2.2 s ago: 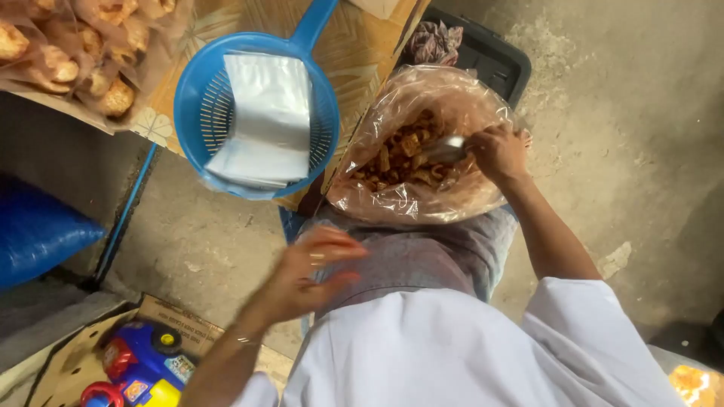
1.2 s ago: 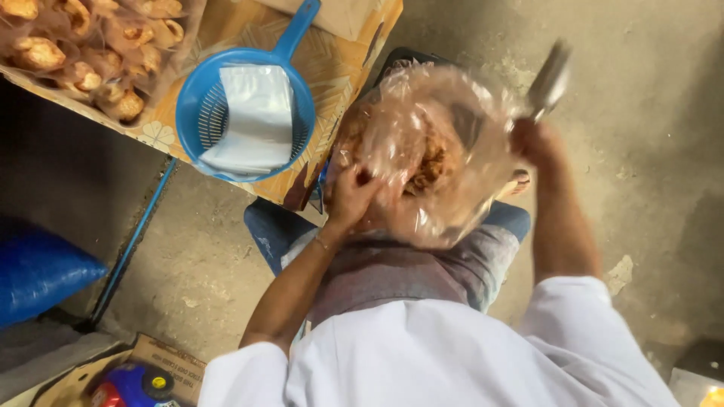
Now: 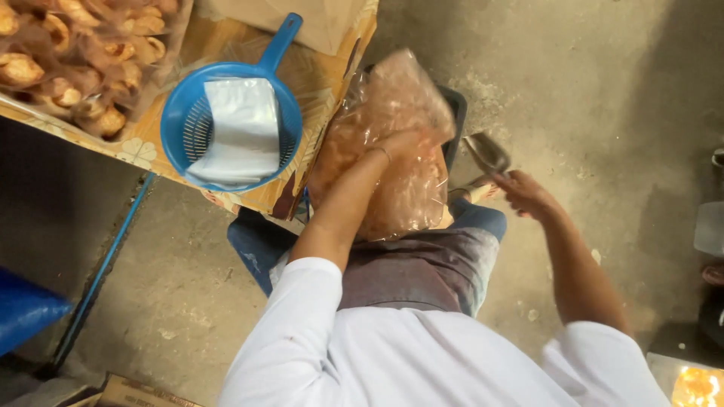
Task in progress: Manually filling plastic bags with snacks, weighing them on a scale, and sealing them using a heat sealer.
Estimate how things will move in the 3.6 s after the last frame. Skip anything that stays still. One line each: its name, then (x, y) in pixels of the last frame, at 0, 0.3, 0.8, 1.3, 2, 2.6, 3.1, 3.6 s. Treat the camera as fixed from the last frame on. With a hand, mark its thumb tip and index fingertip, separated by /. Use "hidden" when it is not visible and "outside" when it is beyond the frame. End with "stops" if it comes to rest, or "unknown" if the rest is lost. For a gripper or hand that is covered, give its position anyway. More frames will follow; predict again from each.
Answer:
metal scoop: (488, 155) (447, 128) (435, 126) (423, 124) (388, 146) hidden hidden hidden
large clear bag of loose snacks: (382, 153) (385, 159) (382, 172) (387, 172) (375, 176) stops
blue colander with empty plastic bags: (231, 125) (231, 125) (231, 125) (231, 125) (231, 125) (247, 146) (396, 169) (375, 151)
left hand: (432, 154)/(421, 149) (423, 188)/(417, 176) (415, 168)/(412, 163) (378, 124)/(369, 116) (288, 169)/(280, 161) (185, 168)/(183, 167) (331, 174)/(319, 154) (344, 138)/(340, 141)
right hand: (490, 176)/(497, 180) (471, 146)/(473, 133) (441, 178)/(438, 178) (453, 150)/(449, 134) (402, 156)/(405, 147) (292, 139)/(295, 126) (438, 169)/(434, 162) (403, 142)/(401, 128)

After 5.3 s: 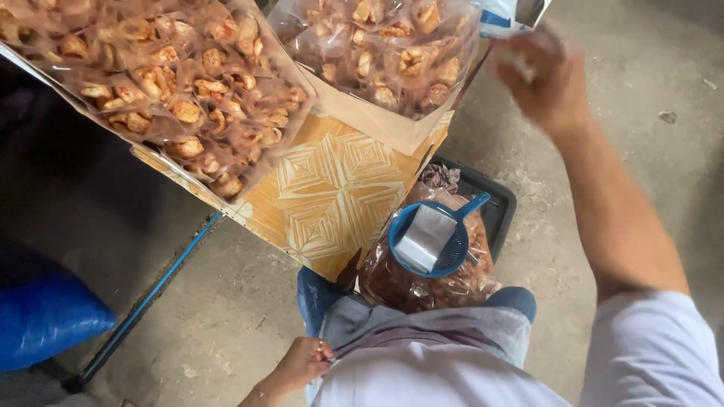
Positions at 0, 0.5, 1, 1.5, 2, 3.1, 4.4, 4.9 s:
small clear snack packet: hidden hidden (512, 53) outside (661, 132) outside outside outside
left hand: (333, 365)/(328, 364) (280, 355)/(284, 343) (515, 144)/(464, 48) outside (676, 150)/(652, 105) outside outside outside
right hand: (486, 63)/(492, 48) outside (553, 37)/(545, 45) outside outside outside outside outside

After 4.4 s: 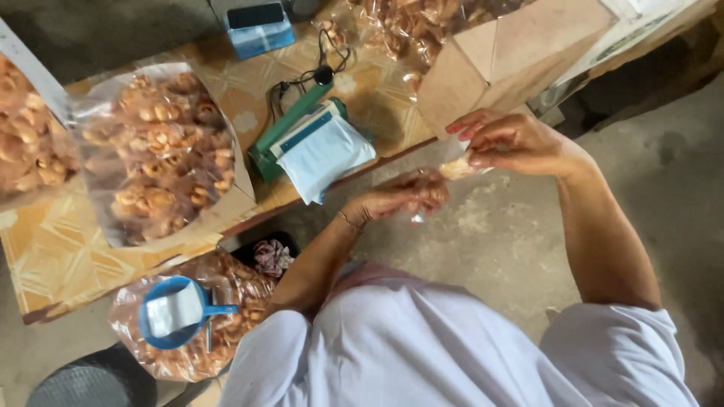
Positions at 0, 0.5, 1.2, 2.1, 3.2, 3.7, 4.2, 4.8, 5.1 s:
small clear snack packet: (447, 173) (337, 121) (230, 51) outside outside outside outside (314, 62) (315, 114)
black power cord with plug: (317, 66) (317, 66) (284, 47) outside hidden hidden (327, 61) stops
left hand: (427, 188)/(447, 176) (350, 141)/(352, 120) (254, 67)/(247, 62) outside outside outside (313, 14)/outside (322, 97)/(321, 46) (327, 147)/(316, 122)
right hand: (468, 163)/(463, 159) (358, 101)/(348, 86) outside/(263, 15) outside unknown

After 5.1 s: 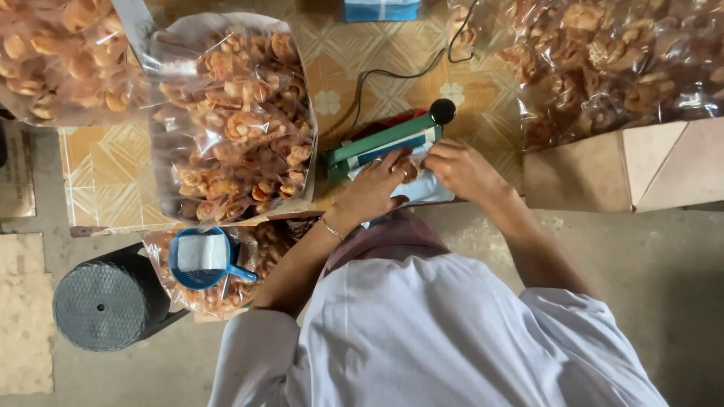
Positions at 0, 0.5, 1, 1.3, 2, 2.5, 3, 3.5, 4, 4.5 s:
small clear snack packet: (409, 168) (418, 181) (413, 180) (412, 173) (409, 159) (409, 159) (409, 159) (409, 163) (418, 167) (429, 155)
left hand: (406, 203)/(405, 174) (403, 191)/(408, 193) (393, 161)/(391, 158) (392, 135)/(386, 118) (396, 134)/(398, 112) (393, 102)/(396, 108) (392, 104)/(394, 104) (404, 140)/(381, 146) (430, 183)/(400, 155) (444, 157)/(434, 133)
right hand: (428, 165)/(429, 169) (444, 187)/(439, 187) (420, 156)/(423, 159) (419, 146)/(410, 148) (403, 101)/(402, 99) (412, 97)/(405, 89) (410, 94)/(401, 83) (412, 92)/(399, 83) (439, 167)/(440, 151) (431, 184)/(437, 153)

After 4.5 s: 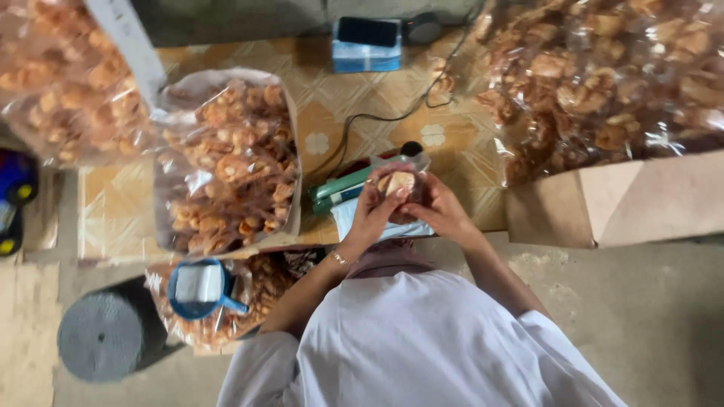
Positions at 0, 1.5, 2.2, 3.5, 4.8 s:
small clear snack packet: hidden (167, 167) (406, 200) (382, 210) (392, 196)
green heat sealer: (356, 185) (356, 185) (356, 185) (356, 185) (370, 171)
left hand: (405, 186)/(396, 164) (210, 171)/(209, 171) (387, 256)/(375, 176) (386, 231)/(379, 207) (369, 159)/(367, 145)
right hand: (401, 212)/(405, 182) (379, 223)/(370, 198) (388, 225)/(391, 171) (406, 200)/(408, 201) (393, 173)/(390, 174)

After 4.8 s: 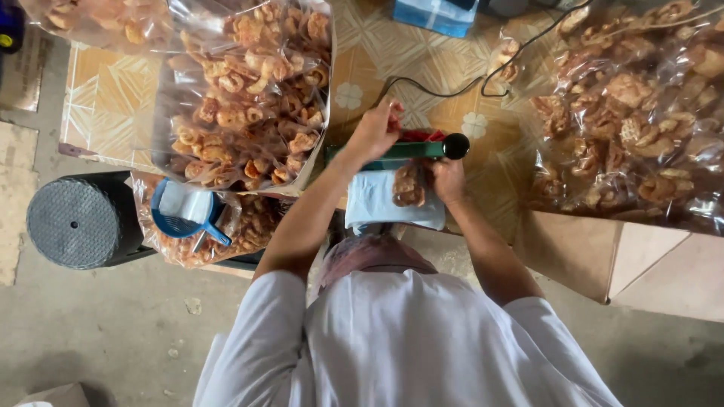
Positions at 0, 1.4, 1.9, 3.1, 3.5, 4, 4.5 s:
small clear snack packet: (409, 184) (399, 186) (401, 188) (615, 224) hidden hidden hidden
small clear snack packet: hidden hidden hidden hidden (266, 70) (429, 206) (408, 206)
green heat sealer: (396, 151) (381, 160) (381, 158) (382, 173) stops
left hand: (399, 137)/(401, 122) (414, 185)/(411, 167) (413, 189)/(406, 168) (278, 138)/(294, 119) (278, 88)/(272, 88) (367, 237)/(392, 164) (412, 224)/(412, 192)
right hand: (419, 161)/(415, 161) (430, 131)/(423, 116) (429, 126)/(425, 115) (610, 252)/(594, 220) (416, 200)/(436, 164) (417, 224)/(436, 178) (415, 219)/(445, 188)

